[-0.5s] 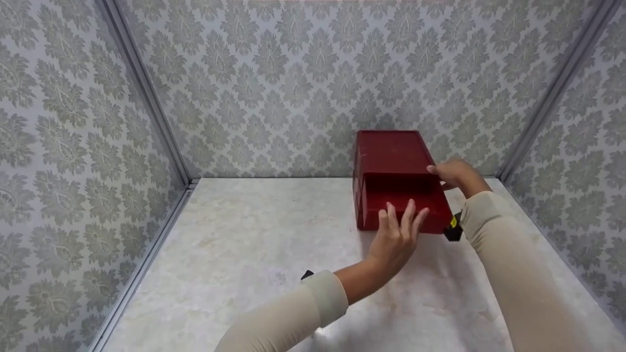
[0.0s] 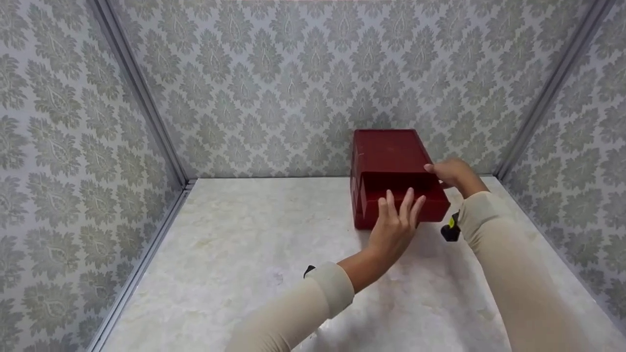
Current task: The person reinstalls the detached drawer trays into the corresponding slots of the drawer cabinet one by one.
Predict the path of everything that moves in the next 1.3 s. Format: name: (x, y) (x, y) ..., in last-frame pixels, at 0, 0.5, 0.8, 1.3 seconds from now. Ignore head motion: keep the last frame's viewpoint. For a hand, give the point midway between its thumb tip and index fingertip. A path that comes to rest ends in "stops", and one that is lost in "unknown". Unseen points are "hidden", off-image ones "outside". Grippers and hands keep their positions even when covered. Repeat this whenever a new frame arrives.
red drawer tray: (404, 198) (400, 192) (399, 189) (396, 183)
left hand: (410, 206) (406, 198) (402, 191) (388, 185)

